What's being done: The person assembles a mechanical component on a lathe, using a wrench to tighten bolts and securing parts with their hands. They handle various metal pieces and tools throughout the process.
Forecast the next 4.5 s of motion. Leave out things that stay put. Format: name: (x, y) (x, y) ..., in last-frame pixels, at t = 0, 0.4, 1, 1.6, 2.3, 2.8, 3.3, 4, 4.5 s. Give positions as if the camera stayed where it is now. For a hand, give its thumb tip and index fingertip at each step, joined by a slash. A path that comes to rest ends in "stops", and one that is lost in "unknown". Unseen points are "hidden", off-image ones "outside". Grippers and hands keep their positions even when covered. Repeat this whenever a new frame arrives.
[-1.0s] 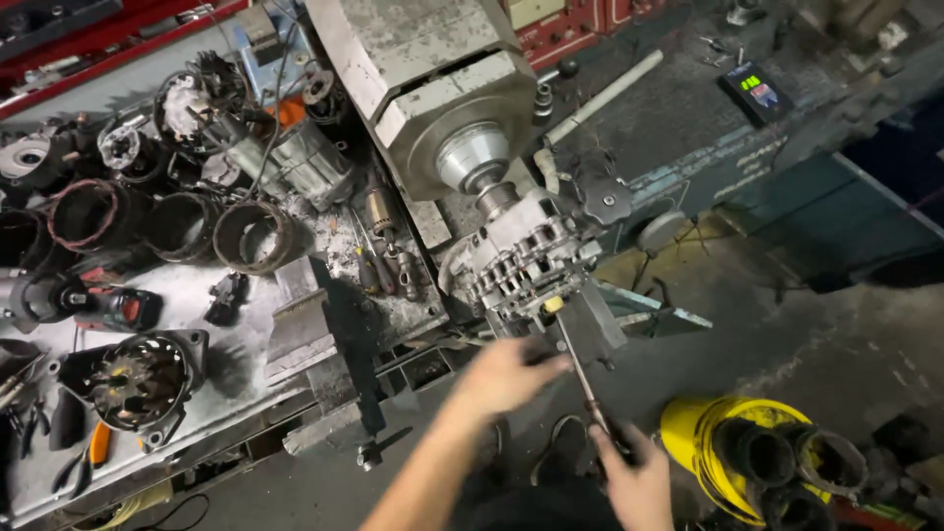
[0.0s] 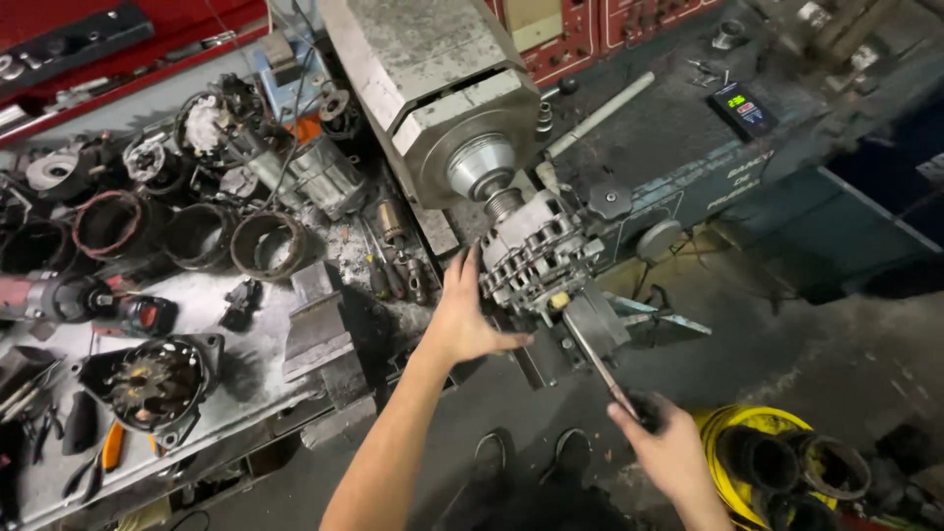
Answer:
long screwdriver with dark red handle: (615, 386) (608, 379) (600, 392) (717, 361) (653, 145) stops
test lead wires with black clips: hidden hidden hidden hidden (603, 185) (716, 210) (598, 455) (562, 423) (542, 382)
left hand: (524, 343)/(473, 243) (526, 343)/(477, 248) (529, 340)/(473, 246) (528, 327)/(475, 245) (491, 405)/(448, 388) (573, 381)/(551, 365) (603, 477)/(600, 438) (533, 420)/(532, 401) (523, 368)/(519, 352)
right hand: (618, 410)/(622, 408) (615, 407)/(630, 401) (620, 390)/(616, 420) (725, 373)/(714, 377) (608, 199)/(637, 186) (722, 223)/(732, 182) (622, 471)/(607, 442) (575, 400)/(572, 383) (556, 360)/(556, 341)

